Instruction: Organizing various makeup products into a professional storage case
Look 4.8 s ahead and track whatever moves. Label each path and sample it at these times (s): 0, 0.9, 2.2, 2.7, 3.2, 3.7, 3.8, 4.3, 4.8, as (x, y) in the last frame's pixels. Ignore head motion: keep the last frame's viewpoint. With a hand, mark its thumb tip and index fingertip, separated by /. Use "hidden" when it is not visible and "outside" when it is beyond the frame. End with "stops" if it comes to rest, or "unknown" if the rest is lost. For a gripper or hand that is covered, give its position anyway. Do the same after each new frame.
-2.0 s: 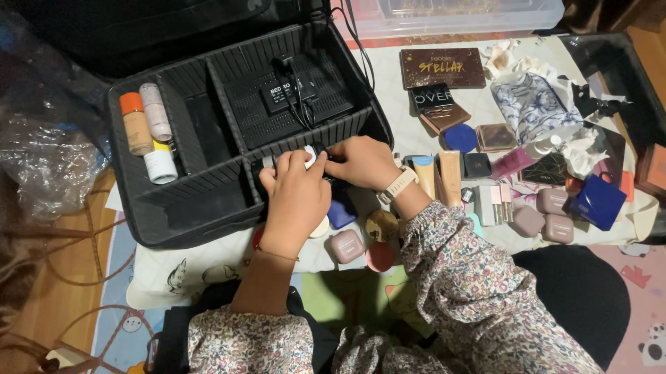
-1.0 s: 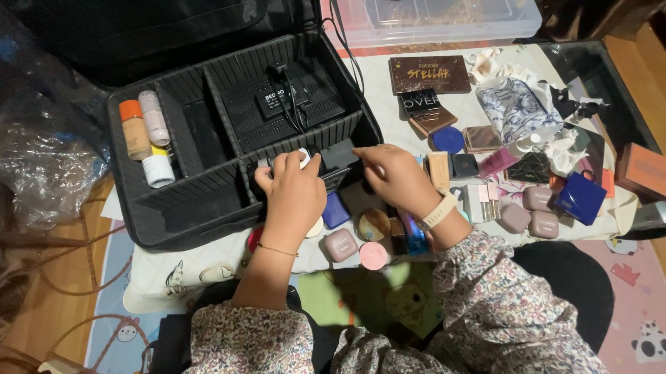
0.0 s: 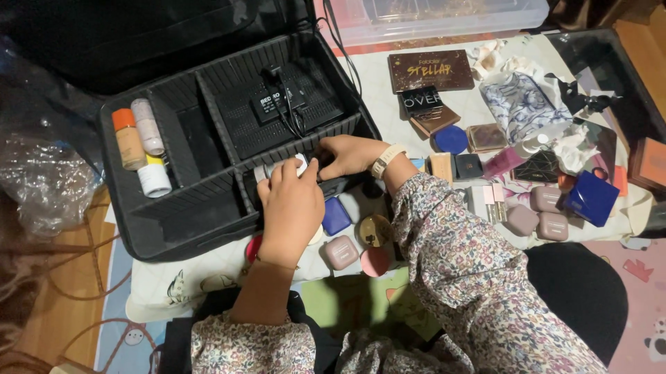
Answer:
mauve rounded square compact: (340, 251) (340, 251) (340, 251) (340, 251) (350, 254) (380, 234) (384, 233) (399, 234) (396, 230)
left hand: (311, 185)/(316, 163) (312, 184)/(315, 163) (312, 181)/(312, 162) (328, 196)/(338, 180) (353, 276)/(341, 233) (382, 256)/(376, 215) (388, 253)/(382, 214) (380, 277)/(366, 225) (366, 283)/(355, 238)
right hand: (321, 179)/(317, 159) (316, 181)/(320, 160) (323, 177)/(333, 158) (371, 169)/(361, 139) (421, 225)/(412, 209) (425, 218)/(416, 210) (426, 218)/(416, 211) (416, 244)/(405, 231) (396, 261)/(386, 249)

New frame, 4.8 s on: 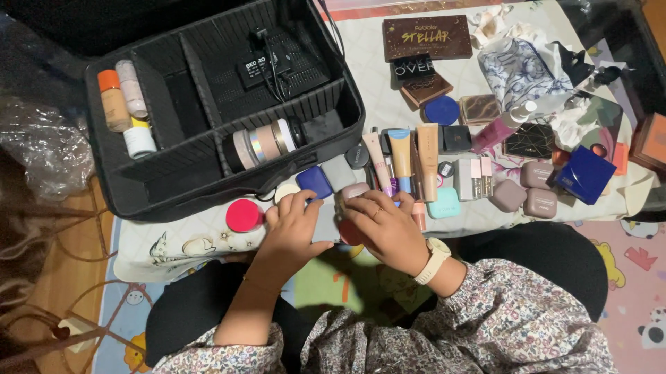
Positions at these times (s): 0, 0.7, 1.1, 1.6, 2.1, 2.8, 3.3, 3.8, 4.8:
light gray square compact: (324, 221) (307, 214) (303, 211) (281, 206) (279, 205) (293, 188) (326, 113) (319, 115) (306, 119)
left hand: (331, 247)/(322, 203) (315, 238)/(301, 198) (312, 235)/(298, 191) (289, 228)/(274, 182) (287, 225)/(273, 182) (302, 209)/(281, 160) (300, 143)/(291, 115) (283, 138)/(295, 121) (295, 141)/(305, 126)
right hand: (356, 225)/(345, 213) (352, 205)/(340, 185) (341, 195)/(349, 166) (343, 192)/(350, 168) (322, 192)/(333, 172) (304, 200)/(313, 183) (339, 124)/(344, 103) (312, 123)/(323, 105) (315, 123)/(315, 111)

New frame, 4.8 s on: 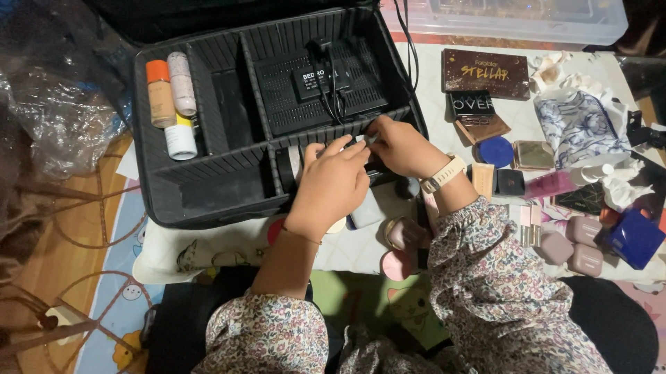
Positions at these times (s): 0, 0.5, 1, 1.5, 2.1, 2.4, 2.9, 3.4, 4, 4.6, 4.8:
gray rounded square compact: (366, 213) (366, 213) (366, 213) (366, 213) (365, 209) (370, 212) (405, 148) (388, 142) (380, 143) (376, 144) (375, 146)
right hand: (374, 148)/(373, 135) (370, 152)/(375, 145) (371, 153)/(375, 147) (404, 198)/(403, 188) (359, 227)/(379, 205) (375, 238)/(395, 211) (417, 169)/(422, 125) (391, 157)/(396, 126) (380, 161)/(381, 130) (376, 167)/(381, 143) (380, 166)/(385, 153)

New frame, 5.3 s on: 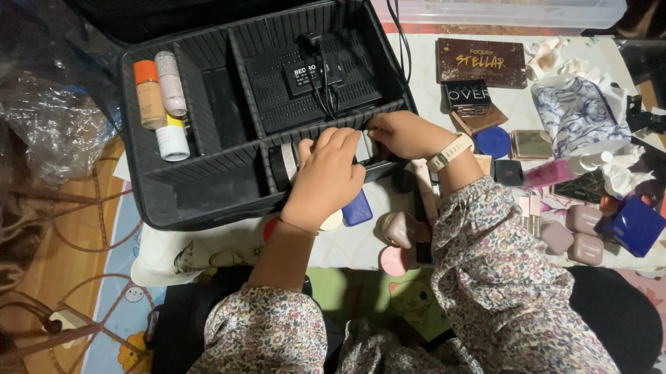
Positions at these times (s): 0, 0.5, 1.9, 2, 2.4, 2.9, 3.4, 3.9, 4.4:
gray rounded square compact: (364, 146) (365, 153) (376, 154) (377, 153) (375, 153) (376, 153) hidden hidden hidden
small blue square compact: (357, 210) (357, 210) (357, 210) (353, 213) (353, 211) (385, 200) (397, 138) (387, 137) (386, 143)
left hand: (350, 167)/(357, 136) (350, 167)/(361, 139) (367, 174)/(373, 143) (370, 172)/(373, 143) (370, 162)/(371, 145) stops
right hand: (370, 137)/(375, 136) (371, 140)/(371, 144) (371, 220)/(371, 209) (363, 222)/(364, 205) (347, 226)/(368, 195) (387, 232)/(398, 186) (401, 158)/(393, 121) (392, 156)/(376, 128) (388, 152)/(376, 138)

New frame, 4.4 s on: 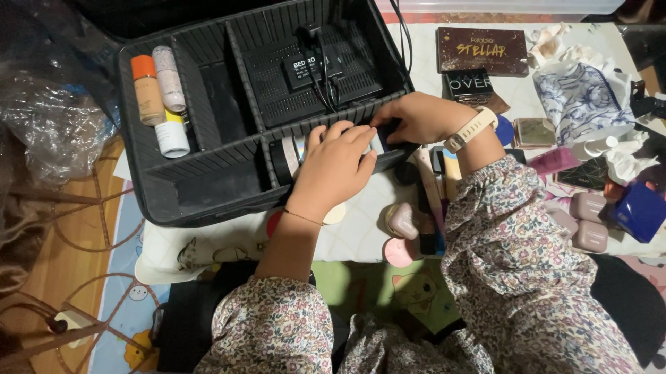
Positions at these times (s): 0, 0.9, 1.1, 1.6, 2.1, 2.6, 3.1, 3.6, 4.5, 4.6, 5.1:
small blue square compact: (387, 133) hidden hidden hidden hidden (380, 134) (377, 133) (376, 137) (373, 136) stops
mauve rounded square compact: (406, 220) (406, 220) (406, 220) (406, 220) (406, 220) (406, 220) (406, 220) (406, 220) (374, 206) (359, 207) (362, 207)
left hand: (372, 151)/(375, 132) (383, 152)/(378, 144) (382, 151)/(376, 147) (373, 155)/(374, 143) (379, 155)/(374, 149) (384, 155)/(383, 140) (381, 155)/(383, 138) (380, 153)/(383, 139) (375, 154)/(378, 140) stops
right hand: (390, 142)/(378, 128) (383, 132)/(380, 117) (386, 130)/(379, 116) (386, 136)/(381, 124) (387, 141)/(381, 138) (453, 141)/(432, 124) (443, 174)/(425, 156) (474, 166)/(457, 154) (374, 229)/(375, 192) (361, 225)/(362, 194) (392, 230)/(389, 201)

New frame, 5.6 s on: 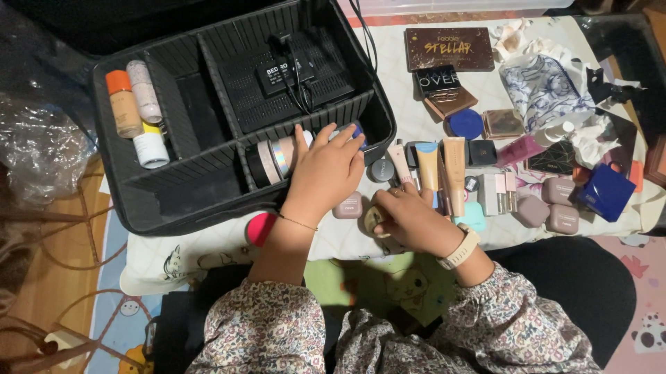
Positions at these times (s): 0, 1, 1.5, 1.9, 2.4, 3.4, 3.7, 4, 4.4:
round gold compact: (378, 221) (381, 113) (369, 125) (371, 124) (376, 133) (362, 125) stops
left hand: (358, 155)/(361, 141) (360, 158)/(364, 144) (361, 158)/(362, 145) (362, 159)/(361, 144) (363, 160)/(364, 142) (347, 287)/(352, 282) (341, 280)/(354, 260) (350, 279)/(359, 256) (345, 272)/(360, 252)
right hand: (376, 230)/(381, 211) (393, 108)/(395, 89) (368, 130)/(375, 122) (378, 132)/(372, 132) (391, 129)/(375, 119) (361, 270)/(362, 264) (345, 260)/(345, 258) (330, 273)/(328, 268) (332, 296)/(325, 288)

